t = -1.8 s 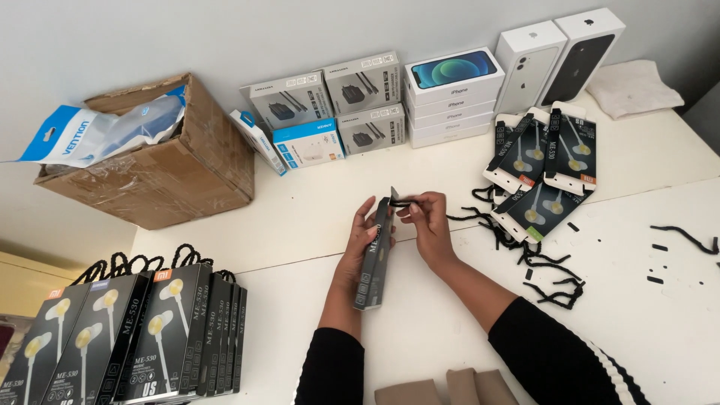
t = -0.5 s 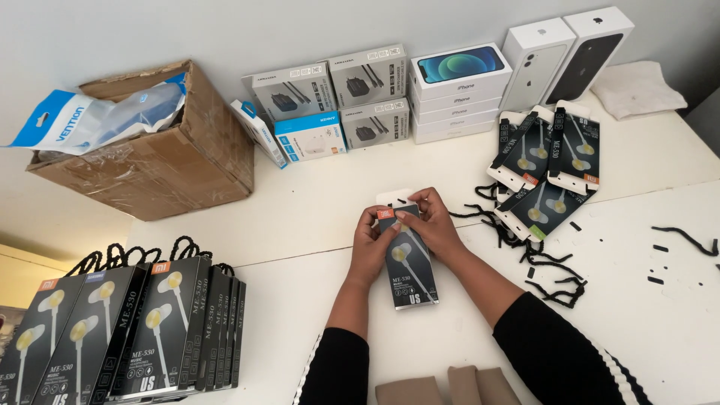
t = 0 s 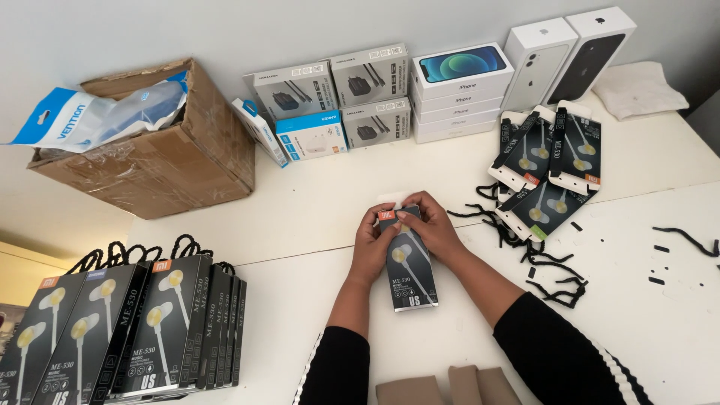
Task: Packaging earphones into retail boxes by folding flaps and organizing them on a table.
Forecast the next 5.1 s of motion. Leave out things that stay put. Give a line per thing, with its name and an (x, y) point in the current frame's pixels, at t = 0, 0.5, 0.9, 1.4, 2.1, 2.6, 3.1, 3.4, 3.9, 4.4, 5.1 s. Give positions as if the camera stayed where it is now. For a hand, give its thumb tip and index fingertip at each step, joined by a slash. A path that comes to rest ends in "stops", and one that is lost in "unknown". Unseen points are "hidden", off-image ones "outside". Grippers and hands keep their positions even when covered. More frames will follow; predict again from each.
black earphone box with red logo and cord handle: (407, 258) (406, 257) (407, 258) (411, 260) (415, 263) (414, 265) (414, 266) (410, 264) (411, 271) (405, 255) (401, 216)
left hand: (400, 224)/(396, 205) (397, 224)/(382, 202) (402, 222)/(386, 212) (410, 232)/(389, 203) (413, 233)/(391, 218) (411, 231)/(392, 214) (413, 230)/(395, 221) (407, 225)/(390, 218) (415, 234)/(400, 223) (397, 215)/(381, 208) (371, 211)/(368, 210)
right hand: (399, 213)/(401, 203) (401, 213)/(407, 199) (407, 204)/(407, 204) (411, 206)/(413, 206) (412, 210)/(415, 209) (422, 192)/(416, 212) (418, 192)/(415, 217) (416, 195)/(418, 216) (414, 200)/(431, 191) (403, 203)/(405, 202) (434, 185)/(438, 189)

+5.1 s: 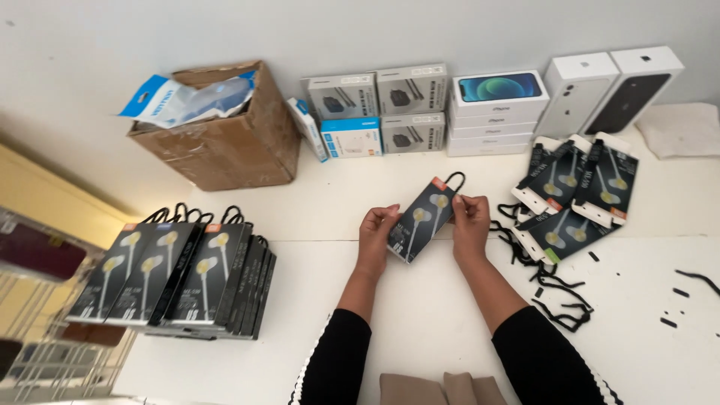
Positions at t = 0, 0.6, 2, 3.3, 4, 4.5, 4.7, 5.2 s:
black earphone box with red logo and cord handle: (422, 219) (369, 249) (199, 275) stops
flat black earphone box with orange logo: (608, 180) (608, 180) (608, 180) (608, 180) (639, 153) (460, 288) (427, 317) (414, 323)
left hand: (396, 212)/(394, 211) (364, 293)/(346, 267) (210, 319)/(200, 303) (600, 228)/(604, 205) (648, 200)/(633, 159) (452, 281)/(431, 241) (410, 315)/(397, 276) (395, 318)/(392, 292)
right hand: (458, 198)/(462, 201) (397, 219)/(402, 218) (241, 238)/(245, 229) (604, 226)/(602, 219) (673, 171)/(694, 163) (495, 288)/(486, 272) (449, 327)/(440, 313) (423, 324)/(435, 321)

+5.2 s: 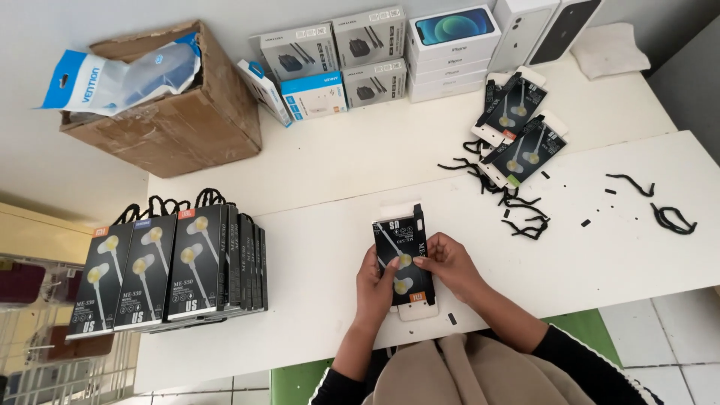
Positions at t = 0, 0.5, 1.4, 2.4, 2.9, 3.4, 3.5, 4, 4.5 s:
flat black earphone box with orange logo: (405, 260) (405, 252) (388, 229) (400, 257) (399, 224) (429, 272) (431, 275) (422, 280) (420, 285)
left hand: (394, 258)/(386, 237) (402, 264)/(389, 249) (396, 256)/(368, 233) (398, 266)/(368, 233) (384, 246)/(354, 246) (430, 267)/(401, 226) (432, 273)/(406, 236) (421, 274)/(398, 239) (420, 278)/(401, 239)
right hand: (416, 258)/(425, 254) (412, 226)/(421, 227) (406, 251)/(407, 229) (421, 258)/(424, 202) (429, 228)/(443, 201) (447, 241)/(447, 216) (441, 244)/(446, 227) (426, 244)/(424, 228) (426, 242)/(421, 238)

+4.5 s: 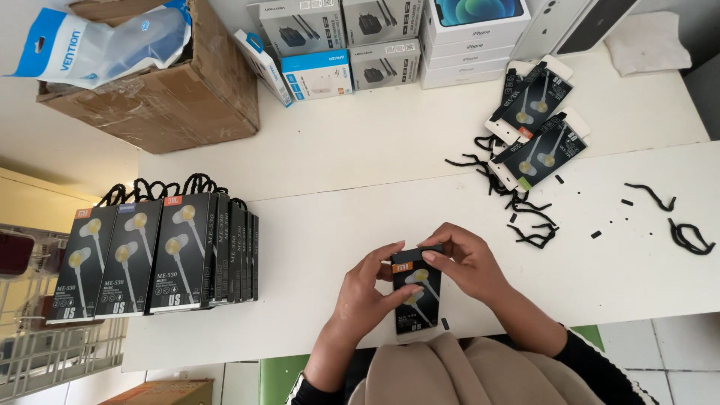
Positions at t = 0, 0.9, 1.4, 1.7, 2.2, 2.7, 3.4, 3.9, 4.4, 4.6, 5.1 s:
flat black earphone box with orange logo: (416, 291) (395, 235) (427, 277) (420, 285) (415, 290) (412, 276) (414, 275) (426, 240) (408, 244) (393, 261) (395, 254)
left hand: (417, 291)/(400, 247) (366, 248)/(313, 230) (413, 271)/(377, 229) (412, 280)/(400, 255) (403, 282)/(378, 253) (387, 261)/(367, 224) (403, 278)/(400, 262) (415, 272)/(410, 257) (401, 287)/(379, 236) (410, 282)/(391, 245) (414, 280)/(388, 241)
right hand: (427, 254)/(421, 248) (443, 244)/(464, 198) (439, 252)/(450, 214) (431, 254)/(427, 249) (432, 257)/(427, 251) (416, 261)/(423, 246) (429, 257)/(443, 235) (455, 189)/(486, 178) (428, 207)/(445, 193) (405, 227)/(416, 221) (400, 235)/(409, 210)

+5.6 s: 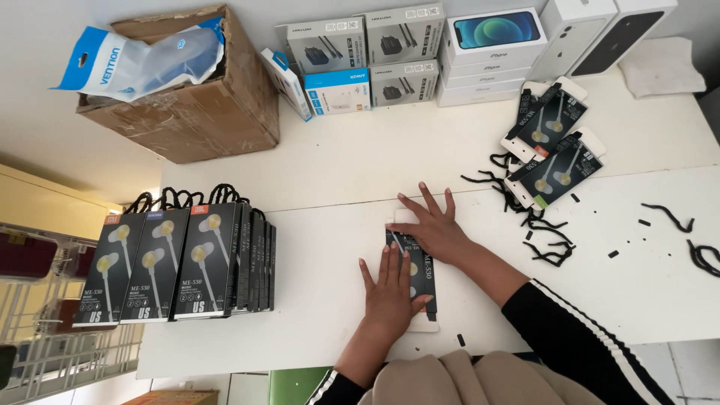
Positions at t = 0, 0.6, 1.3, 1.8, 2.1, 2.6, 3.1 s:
left hand: (431, 295)/(405, 253) (440, 301)/(403, 250) (407, 299)/(395, 258) (413, 310)/(400, 247) (409, 313)/(405, 234) (403, 300)/(406, 230) (414, 310)/(419, 253)
right hand: (419, 229)/(388, 228) (426, 250)/(427, 231) (419, 283)/(409, 267) (415, 290)/(409, 238) (424, 308)/(409, 235) (423, 314)/(409, 237) (422, 297)/(421, 236)

